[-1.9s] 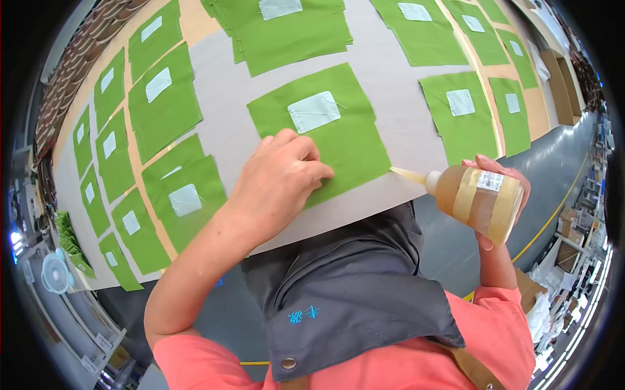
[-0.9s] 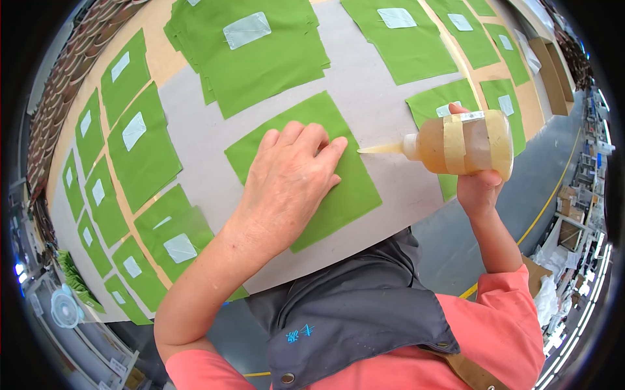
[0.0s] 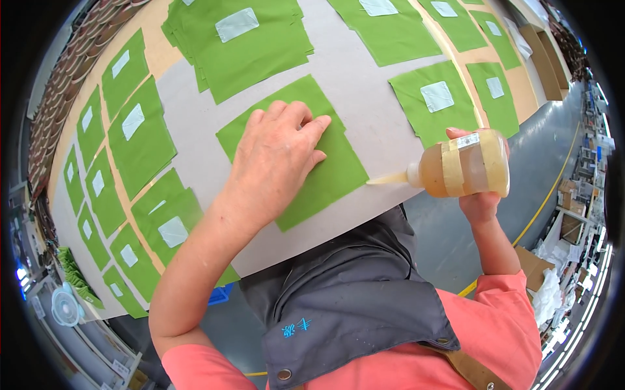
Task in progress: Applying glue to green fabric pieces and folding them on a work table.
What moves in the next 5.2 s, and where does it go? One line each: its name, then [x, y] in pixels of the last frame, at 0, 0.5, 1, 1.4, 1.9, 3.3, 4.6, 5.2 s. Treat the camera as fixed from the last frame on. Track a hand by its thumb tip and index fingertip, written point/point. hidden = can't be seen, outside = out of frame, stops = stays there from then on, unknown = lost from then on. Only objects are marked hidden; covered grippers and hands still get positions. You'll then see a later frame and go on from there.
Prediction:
glue squeeze bottle: [459, 166] [536, 147] [555, 187] [553, 242] [543, 236] hidden [550, 84] [550, 84]
green fabric piece with white patch: [293, 151] [295, 149] [330, 114] [559, 136] [506, 92] [524, 98] stops
green fabric piece with white patch: [177, 234] [177, 234] [177, 234] [177, 234] [177, 234] [177, 234] [199, 320] [298, 183]
left hand: [311, 154]/[324, 121] [258, 127]/[247, 107] [279, 103]/[293, 79] [572, 121]/[565, 107] [505, 78]/[500, 61] [378, 231]/[386, 215] [154, 213]/[169, 190] [179, 214]/[179, 194]
right hand: [495, 203]/[479, 123] [553, 167]/[538, 130] [561, 209]/[559, 175] [550, 262]/[555, 238] [543, 254]/[544, 233] unknown

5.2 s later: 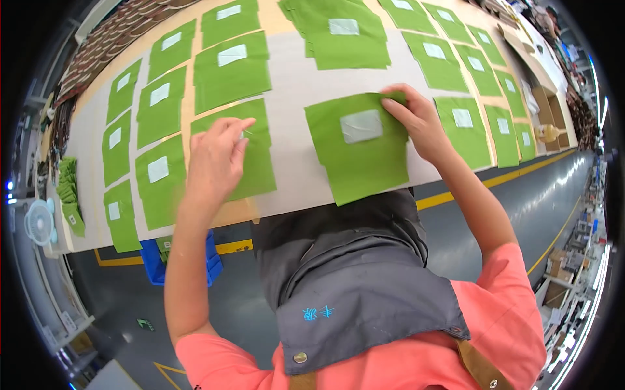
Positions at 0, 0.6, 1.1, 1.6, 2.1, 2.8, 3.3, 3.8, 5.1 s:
left hand: [240, 144]/[249, 127] [348, 222]/[360, 185] [354, 215]/[362, 185] [349, 168]/[343, 150] [335, 146]/[323, 126] [333, 149]/[322, 123] [333, 147]/[322, 120] [374, 171]/[374, 143] unknown
right hand: [385, 104]/[379, 97] [381, 207]/[373, 183] [389, 201]/[387, 193] [394, 152]/[398, 147] [384, 139]/[394, 133] [382, 139]/[393, 134] [382, 138]/[393, 133] [383, 136]/[393, 131] [390, 139]/[400, 128]

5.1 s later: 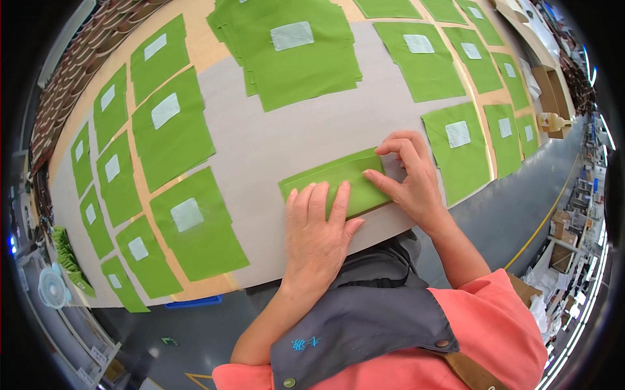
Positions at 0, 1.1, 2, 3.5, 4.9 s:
green fabric piece with white patch: [337, 185] [334, 187] [339, 189] [337, 184] [310, 109]
right hand: [371, 173]/[383, 158] [373, 193]/[368, 175] [391, 200]/[368, 170] [314, 240]/[289, 185] [222, 187]/[213, 166]

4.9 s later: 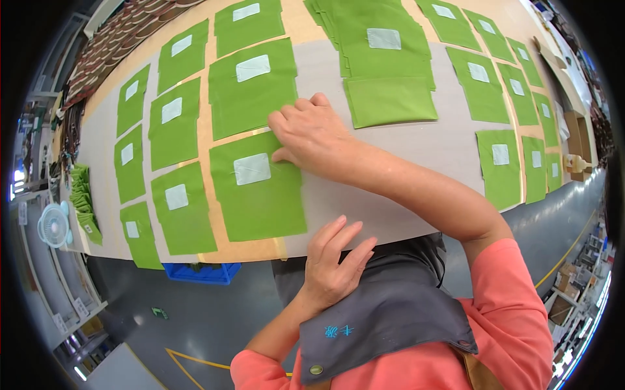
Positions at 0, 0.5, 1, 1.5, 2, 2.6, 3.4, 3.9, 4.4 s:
green fabric piece with white patch: [258, 187] [292, 201] [383, 194] [384, 196] [394, 194] [391, 191] [391, 191] [390, 189] [391, 185]
left hand: [369, 251]/[372, 240] [374, 270]/[379, 262] [372, 258]/[378, 240] [364, 254]/[382, 237] [369, 203]/[363, 182] [359, 186]/[349, 158] [358, 185]/[350, 156] [360, 182]/[350, 153] [403, 211]/[409, 184]
right hand: [286, 156]/[284, 133] [305, 164]/[308, 151] [420, 194]/[432, 156] [419, 238]/[418, 234] [427, 186]/[431, 177] [418, 176]/[430, 172] [417, 176]/[430, 174] [418, 173]/[431, 172] [419, 170]/[431, 168]

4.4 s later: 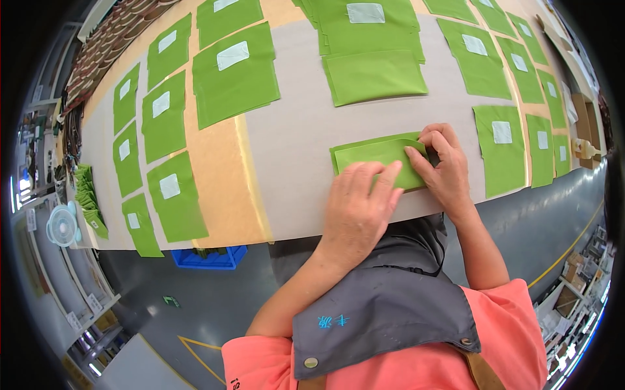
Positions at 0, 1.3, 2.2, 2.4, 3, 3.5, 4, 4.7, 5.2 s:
left hand: [393, 192]/[397, 164] [401, 194]/[391, 160] [395, 204]/[385, 163] [394, 205]/[386, 163] [397, 199]/[386, 159] [374, 179]/[373, 153] [334, 202]/[365, 151] [394, 198]/[390, 152] [336, 197]/[311, 148]
right hand: [411, 150]/[424, 147] [412, 152]/[425, 148] [414, 188]/[418, 163] [411, 189]/[414, 158] [412, 186]/[412, 153] [413, 170]/[411, 152] [429, 180]/[412, 147] [387, 211]/[391, 143] [407, 208]/[417, 139]

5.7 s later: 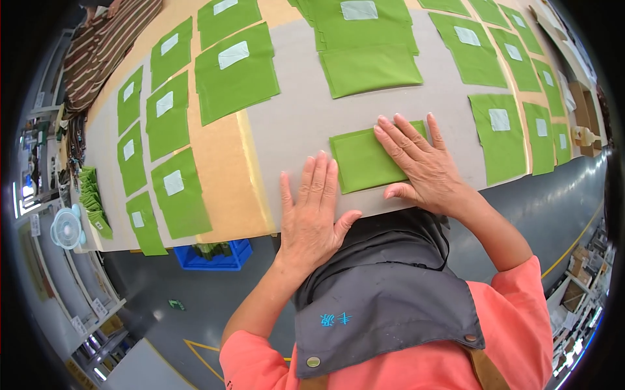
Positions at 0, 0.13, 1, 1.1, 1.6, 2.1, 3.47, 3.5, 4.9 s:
green fabric piece with white patch: [379, 156] [377, 155] [378, 156] [380, 154] [371, 70] stops
green fabric piece with white patch: [236, 73] [236, 73] [236, 73] [236, 73] [236, 73] [237, 74] [240, 66] [235, 64] [378, 163]
left hand: [355, 212]/[333, 163] [367, 204]/[344, 152] [359, 192]/[342, 146] [357, 191]/[342, 146] [339, 179]/[319, 146] [277, 162]/[272, 141] [204, 73]/[212, 62] [205, 75]/[212, 62] [370, 234]/[383, 202]
right hand: [379, 199]/[376, 132] [380, 207]/[377, 138] [398, 152]/[399, 114] [403, 145]/[407, 117] [382, 28]/[389, 14] [251, 102]/[249, 94] [248, 11]/[248, 3] [252, 5]/outside [412, 212]/[403, 193]

